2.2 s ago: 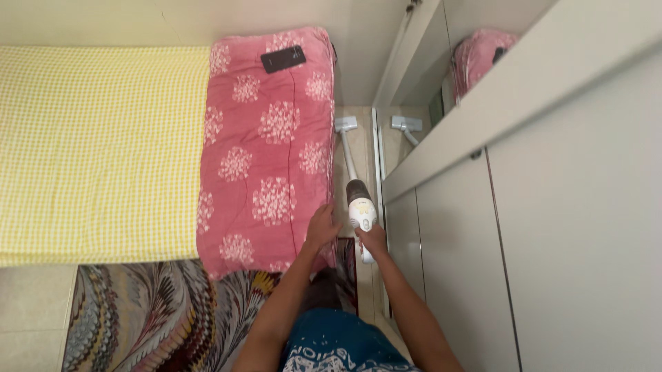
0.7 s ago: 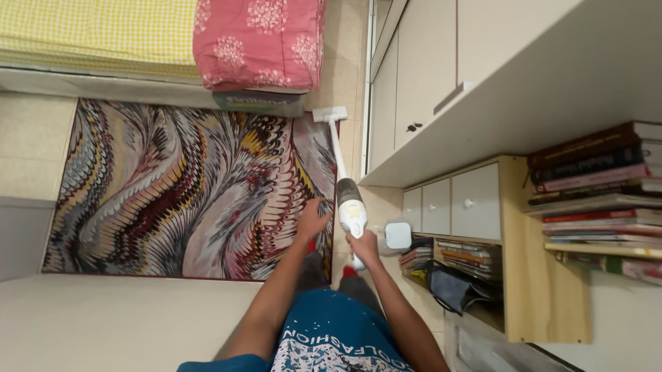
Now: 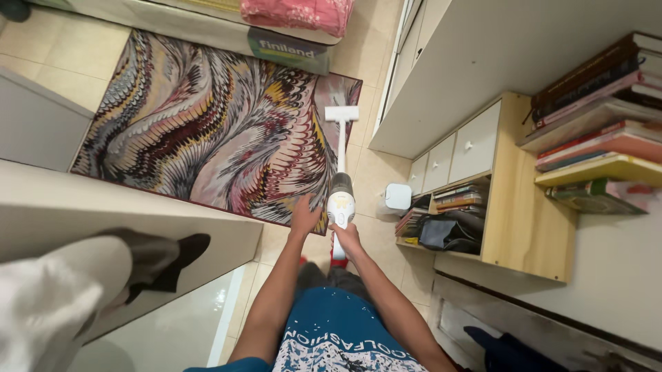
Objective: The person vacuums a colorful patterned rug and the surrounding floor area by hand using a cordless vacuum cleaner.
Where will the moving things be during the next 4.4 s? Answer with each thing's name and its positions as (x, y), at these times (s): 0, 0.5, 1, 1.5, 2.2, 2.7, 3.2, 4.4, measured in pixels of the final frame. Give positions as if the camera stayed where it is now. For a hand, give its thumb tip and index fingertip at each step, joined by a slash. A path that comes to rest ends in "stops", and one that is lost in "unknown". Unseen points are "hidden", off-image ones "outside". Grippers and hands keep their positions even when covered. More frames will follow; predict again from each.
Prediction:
white cordless stick vacuum cleaner: (341, 187) (329, 224) (332, 193) (333, 142) (331, 205) (311, 277) (321, 268) (325, 164)
left hand: (319, 208)/(314, 196) (303, 247)/(298, 232) (307, 235)/(303, 220) (317, 186)/(311, 172) (307, 240)/(304, 226) (285, 309)/(282, 293) (297, 303)/(294, 286) (331, 193)/(325, 192)
right hand: (330, 227)/(332, 230) (314, 262)/(317, 265) (321, 226)/(324, 228) (323, 167)/(325, 171) (321, 235)/(325, 241) (299, 313)/(302, 314) (314, 295)/(314, 301) (331, 187)/(327, 193)

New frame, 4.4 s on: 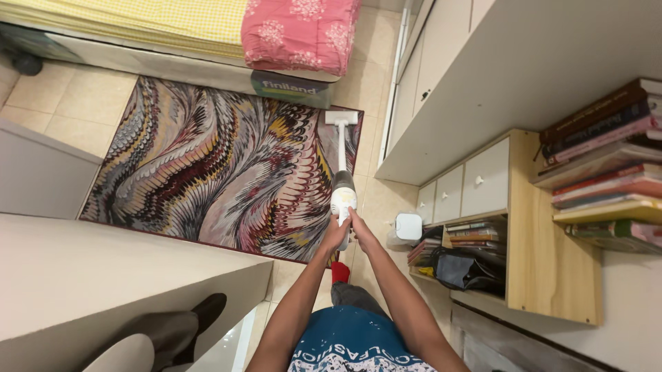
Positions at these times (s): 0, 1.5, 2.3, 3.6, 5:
white cordless stick vacuum cleaner: (342, 184) (330, 343) (328, 299) outside (336, 315)
left hand: (350, 214)/(343, 212) outside (333, 349)/(327, 341) outside (342, 364)/(331, 357)
right hand: (350, 207)/(344, 213) (374, 352)/(369, 356) (368, 321)/(367, 329) outside (371, 341)/(370, 347)

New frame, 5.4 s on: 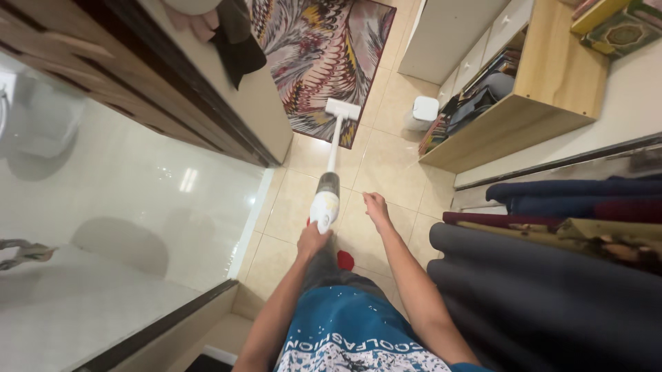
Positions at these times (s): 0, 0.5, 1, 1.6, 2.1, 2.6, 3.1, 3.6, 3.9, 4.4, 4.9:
white cordless stick vacuum cleaner: (328, 187) (327, 205) (324, 203) (336, 146) (343, 138) (320, 184) (323, 175) (329, 118) (331, 82) (341, 18) outside
left hand: (332, 231)/(320, 225) (329, 250)/(317, 245) (325, 243)/(319, 244) (340, 178)/(333, 184) (351, 173)/(339, 177) (327, 225)/(317, 224) (330, 219)/(321, 215) (334, 156)/(327, 155) (337, 120)/(331, 116) (349, 56)/(341, 56) (357, 3)/(350, 9)
right hand: (364, 193)/(363, 197) (362, 204)/(361, 210) (357, 218)/(360, 219) (371, 187)/(373, 188) (375, 181)/(377, 180) (350, 198)/(352, 196) (348, 195)/(353, 191) (357, 143)/(363, 141) (360, 106)/(364, 107) (356, 43)/(358, 48) (367, 4)/(369, 14)

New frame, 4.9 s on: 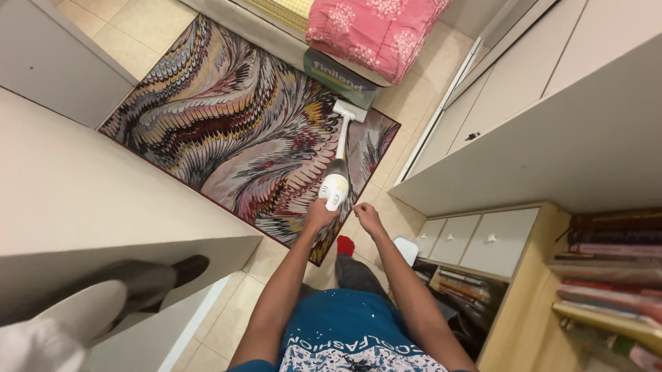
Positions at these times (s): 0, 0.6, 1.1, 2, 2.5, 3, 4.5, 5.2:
white cordless stick vacuum cleaner: (336, 173) (328, 212) (313, 294) (322, 241) (331, 155) (327, 153) (344, 235) (323, 155)
left hand: (339, 212)/(332, 208) (325, 257)/(314, 247) (312, 344)/(302, 333) (329, 283)/(325, 289) (343, 186)/(337, 189) (322, 184)/(327, 194) (326, 262)/(324, 262) (308, 196)/(306, 199)
right hand: (352, 204)/(353, 209) (355, 233)/(354, 239) (321, 312)/(325, 316) (329, 270)/(323, 279) (338, 181)/(335, 190) (328, 181)/(326, 186) (354, 273)/(357, 274) (338, 187)/(342, 187)

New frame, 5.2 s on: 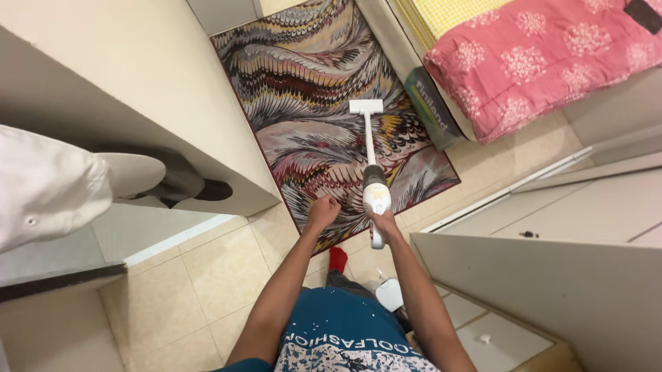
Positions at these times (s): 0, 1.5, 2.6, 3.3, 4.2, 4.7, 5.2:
white cordless stick vacuum cleaner: (373, 179) (337, 273) (352, 179) (334, 248) (325, 248) (339, 187) (341, 142)
left hand: (337, 205)/(334, 206) (312, 287)/(309, 285) (320, 225)/(316, 225) (304, 272)/(301, 271) (298, 265)/(296, 265) (321, 207)/(316, 206) (328, 160)/(317, 158)
right hand: (367, 215)/(370, 217) (328, 314)/(330, 315) (351, 218)/(354, 218) (330, 293)/(332, 296) (324, 288)/(326, 291) (344, 224)/(348, 227) (351, 178)/(351, 179)

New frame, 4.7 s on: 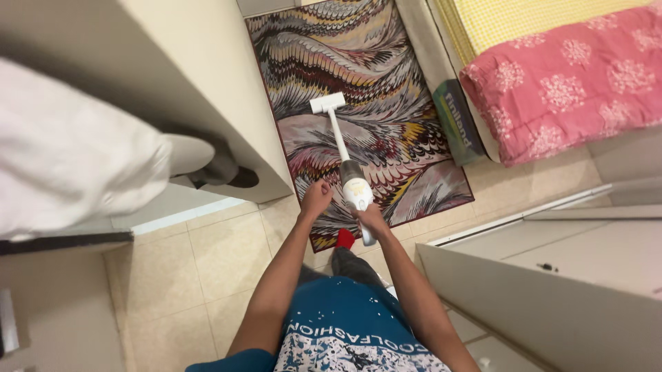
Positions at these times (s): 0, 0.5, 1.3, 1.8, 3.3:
white cordless stick vacuum cleaner: (352, 175) (360, 131) (370, 95) (389, 128) (396, 47)
left hand: (331, 191)/(326, 190) (346, 146)/(335, 142) (355, 118)/(347, 112) (364, 145)/(357, 141) (368, 70)/(360, 62)
right hand: (352, 212)/(355, 215) (364, 169)/(365, 169) (379, 132)/(381, 136) (400, 165)/(402, 169) (395, 74)/(396, 80)

